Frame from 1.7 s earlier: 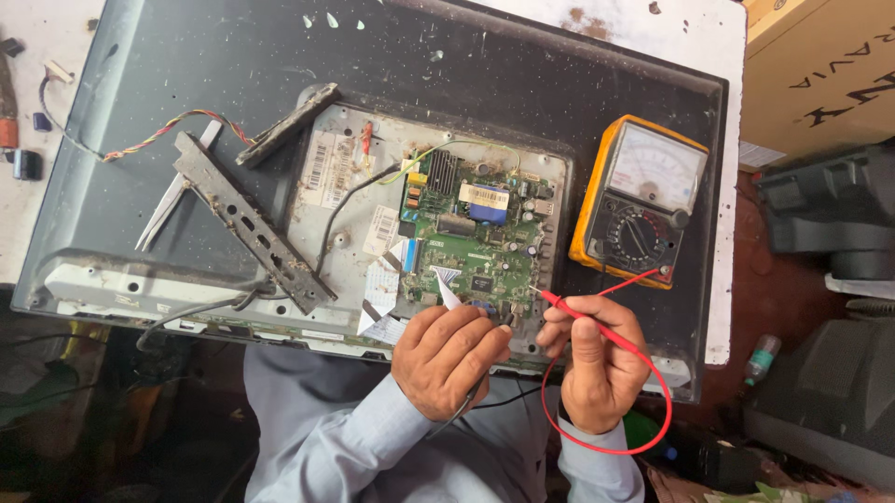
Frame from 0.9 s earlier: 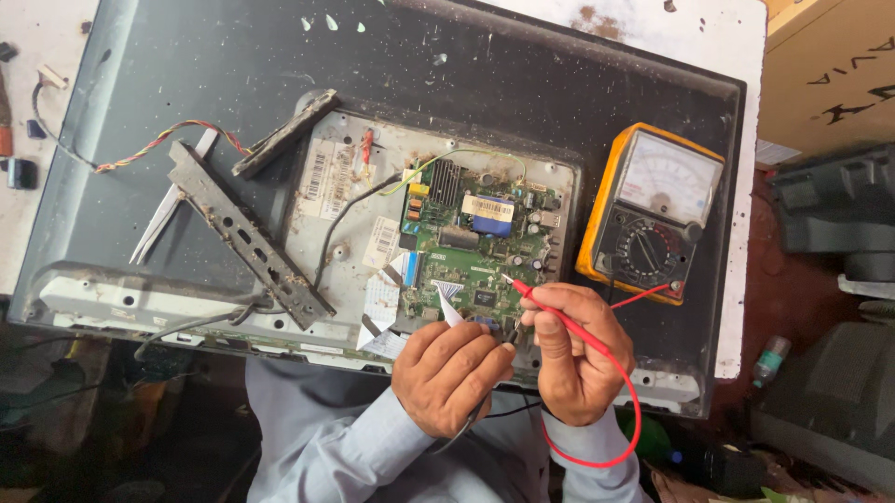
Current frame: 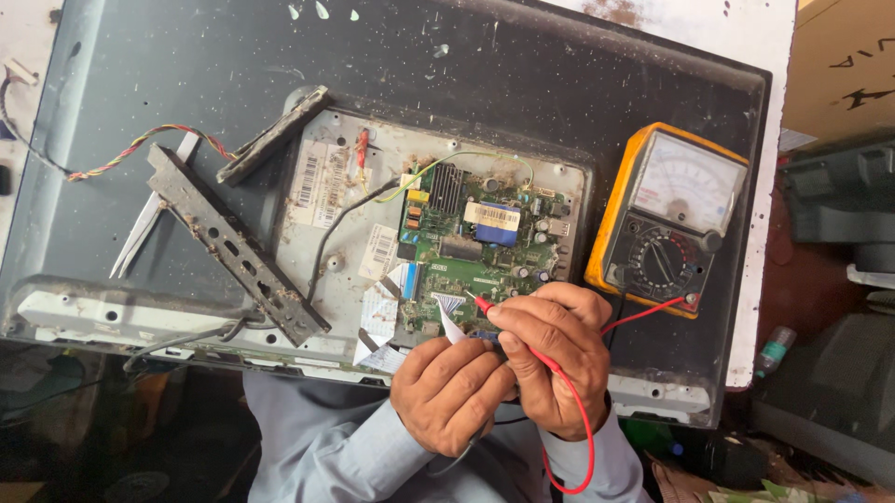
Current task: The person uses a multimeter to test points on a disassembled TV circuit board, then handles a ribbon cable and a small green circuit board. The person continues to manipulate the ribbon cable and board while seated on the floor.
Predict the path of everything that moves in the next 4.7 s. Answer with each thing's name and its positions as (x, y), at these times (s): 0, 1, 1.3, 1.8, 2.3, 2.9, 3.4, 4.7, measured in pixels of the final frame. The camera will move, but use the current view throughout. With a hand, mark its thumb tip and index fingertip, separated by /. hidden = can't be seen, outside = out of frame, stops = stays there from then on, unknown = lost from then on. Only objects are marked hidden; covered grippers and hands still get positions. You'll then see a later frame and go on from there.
red multimeter probe: (515, 331) (509, 332) (504, 330) (588, 336) (547, 339) (544, 336) stops
right hand: (500, 331)/(499, 310) (498, 332)/(496, 313) (493, 335)/(489, 316) (597, 339)/(580, 317) (531, 331)/(530, 318) (525, 331)/(526, 314) stops

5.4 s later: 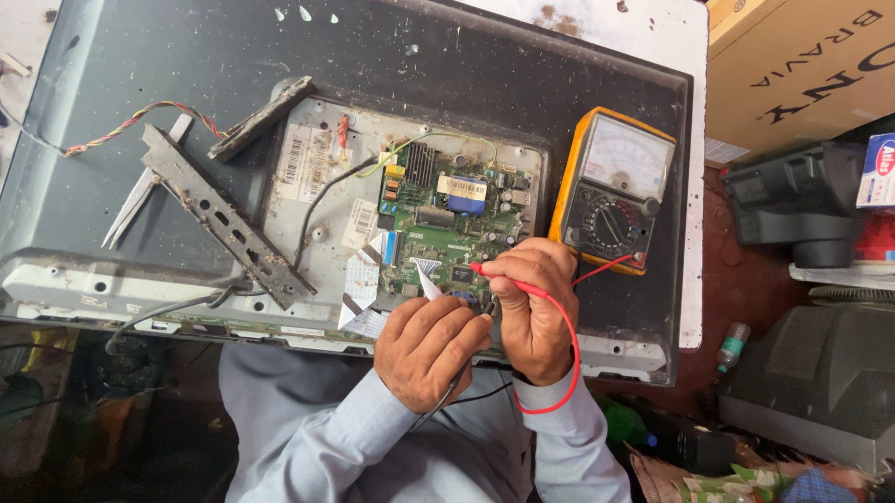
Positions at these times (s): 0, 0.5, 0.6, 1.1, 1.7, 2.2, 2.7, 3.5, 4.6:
red multimeter probe: (505, 279) (551, 295) (541, 296) (534, 292) (556, 288) (557, 291) (546, 293) (529, 287) (523, 288)
right hand: (490, 274)/(491, 264) (541, 286)/(534, 275) (530, 288)/(526, 275) (524, 282)/(522, 270) (550, 276)/(544, 269) (549, 277)/(540, 274) (536, 280)/(528, 276) (517, 277)/(516, 266) (504, 278)/(508, 267)

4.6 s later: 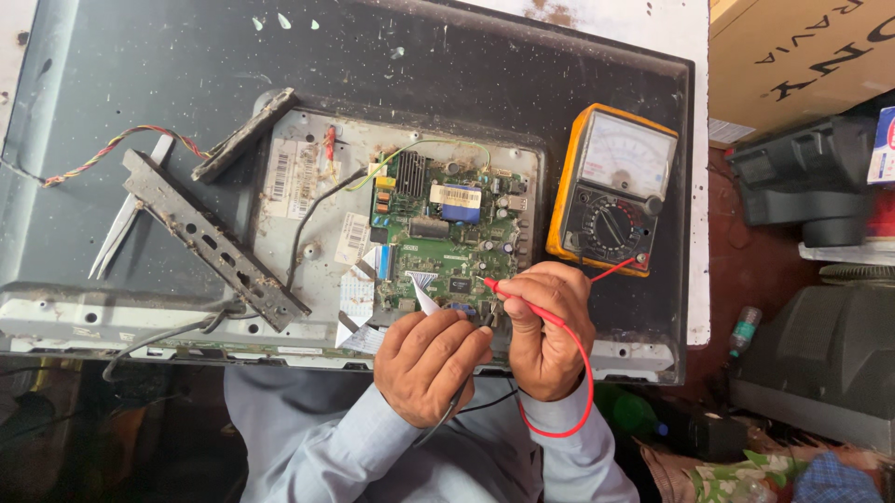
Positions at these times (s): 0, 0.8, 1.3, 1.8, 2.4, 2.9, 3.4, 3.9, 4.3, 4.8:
red multimeter probe: (523, 302) (524, 302) (520, 308) (534, 308) (590, 285) (537, 268) (518, 268) (526, 269) (683, 275) (580, 288)
black multimeter probe: (466, 374) (463, 385) (458, 388) (470, 375) (473, 364) (483, 332) (487, 328) (483, 322) (478, 322) (479, 335)
left hand: (486, 344)/(484, 328) (483, 345)/(483, 329) (480, 346)/(477, 330) (485, 348)/(487, 331) (484, 342)/(481, 330) (482, 340)/(475, 342) (484, 337)/(478, 336) (482, 333)/(477, 327) (479, 330)/(472, 335) (475, 339)/(475, 343)
right hand: (503, 293)/(507, 280) (507, 291)/(510, 280) (505, 300)/(506, 286) (517, 295)/(516, 284) (572, 272)/(567, 262) (520, 260)/(524, 251) (494, 290)/(483, 278) (505, 288)/(500, 270) (659, 302)/(665, 263) (569, 287)/(560, 260)

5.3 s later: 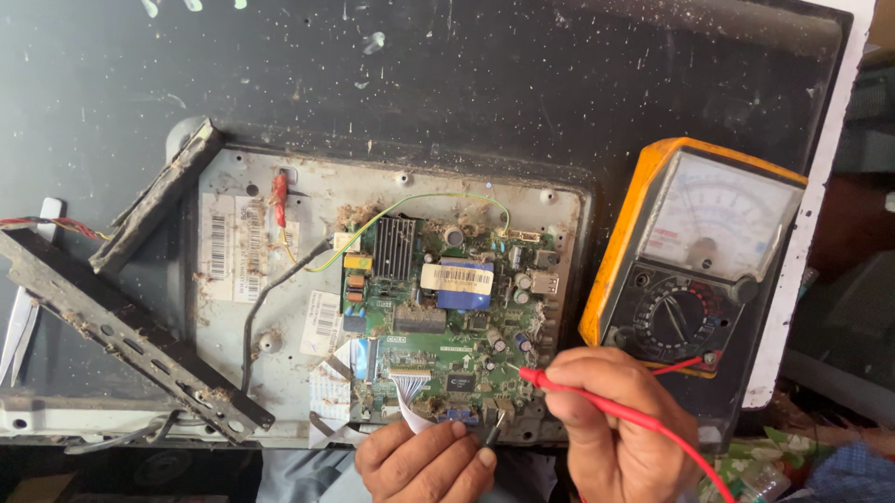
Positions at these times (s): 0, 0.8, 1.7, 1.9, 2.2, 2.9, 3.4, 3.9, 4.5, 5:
red multimeter probe: (587, 397) (555, 381) (551, 381) (550, 379) (549, 381) (558, 388) (563, 393) (562, 401) (577, 395) (559, 395)
black multimeter probe: (494, 436) (494, 443) (474, 412) (471, 406) (487, 427) (494, 455) (494, 470) (495, 471) (497, 454) (495, 451)
left hand: (486, 446)/(488, 449) (497, 457)/(485, 461) (456, 422)/(462, 421) (453, 413)/(454, 411) (482, 448)/(471, 441) (494, 465)/(484, 470) (495, 485)/(485, 487) (499, 483)/(489, 487) (504, 471)/(489, 467) (501, 465)/(488, 463)
right hand: (556, 387)/(565, 370) (533, 363)/(541, 356) (528, 363)/(539, 363) (525, 360)/(535, 359) (529, 363)/(537, 360) (534, 370)/(537, 366) (539, 379)/(541, 373) (539, 383)/(541, 381) (558, 381)/(557, 369) (534, 376)/(539, 365)

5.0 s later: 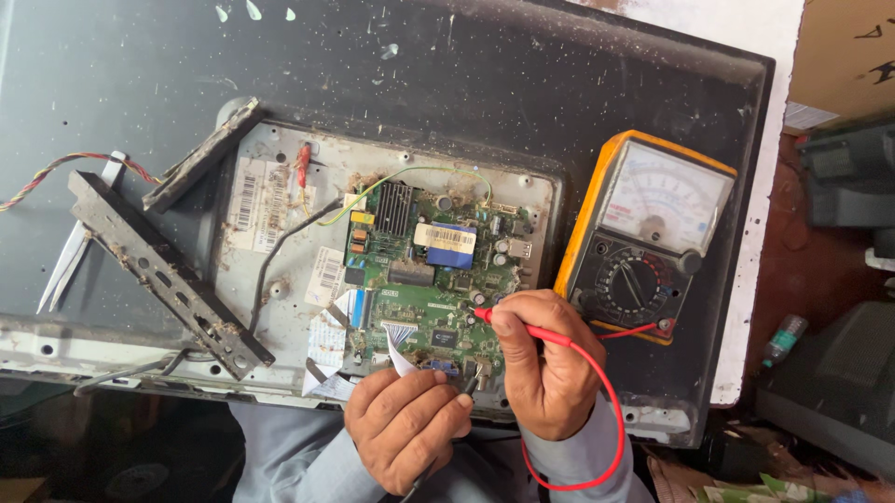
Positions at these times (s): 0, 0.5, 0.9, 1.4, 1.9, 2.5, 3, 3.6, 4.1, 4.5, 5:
red multimeter probe: (522, 328) (521, 322) (530, 322) (528, 321) (528, 321) (527, 319) (605, 366) (614, 370) (639, 364) (637, 361) (642, 356)
black multimeter probe: (468, 387) (469, 387) (469, 389) (470, 389) (468, 389) (468, 391) (441, 465) (437, 476) (434, 477) (428, 489) (427, 499)
left hand: (473, 401)/(461, 395) (474, 406)/(463, 395) (472, 407)/(464, 396) (472, 408)/(463, 397) (471, 408)/(462, 397) (470, 409)/(461, 399) (468, 419)/(465, 411) (457, 433)/(462, 432) (456, 438)/(458, 437) (456, 443)/(458, 444) (453, 459)/(461, 456)
right hand: (501, 311)/(506, 305) (501, 311)/(506, 305) (513, 310)/(514, 308) (513, 309)/(512, 309) (508, 310)/(513, 308) (509, 315)/(512, 311) (596, 408)/(598, 376) (609, 415)/(601, 398) (648, 423)/(628, 403) (645, 423)/(625, 406) (655, 438)/(639, 409)

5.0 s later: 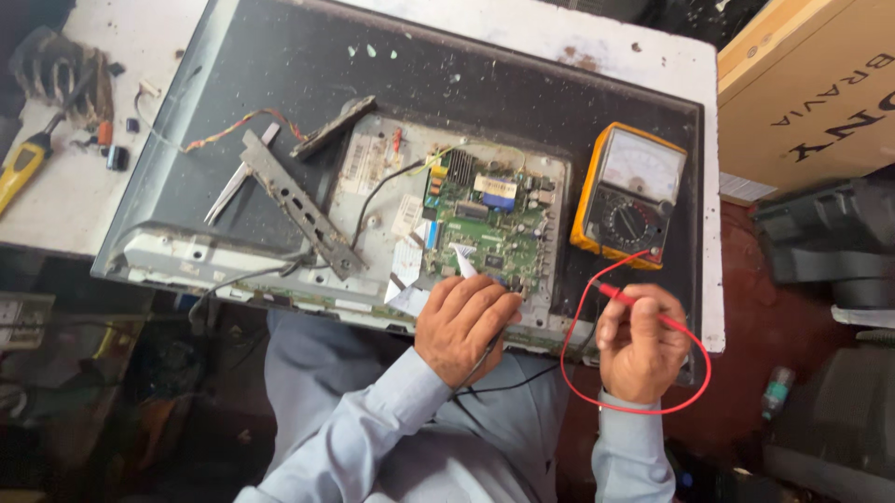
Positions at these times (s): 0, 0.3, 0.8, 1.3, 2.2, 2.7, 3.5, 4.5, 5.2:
red multimeter probe: (640, 309) (631, 367) (619, 429) (553, 402) (557, 395) stops
black multimeter probe: (492, 342) (574, 364) (600, 452) hidden hidden hidden hidden hidden hidden
small narrow green circuit board: hidden hidden hidden (457, 349) (444, 372) (448, 381) (458, 363) (444, 358) (443, 361)
long white ribbon cable: (466, 265) (466, 265) (466, 265) (490, 294) (475, 313) (462, 320) (450, 307) (447, 311) (458, 312)
left hand: (509, 317)/(520, 296) (561, 404)/(568, 379) (471, 421)/(460, 403) (450, 369)/(441, 334) (425, 373)/(427, 372) (428, 363)/(416, 372) (429, 357)/(433, 343) stops
right hand: (653, 303)/(639, 289) (593, 389)/(598, 360) (578, 443)/(580, 424) (572, 432)/(561, 407) (453, 394)/(443, 399) (467, 405)/(456, 379) (478, 377)/(468, 360) (470, 376)/(462, 363) (469, 380)/(462, 368)

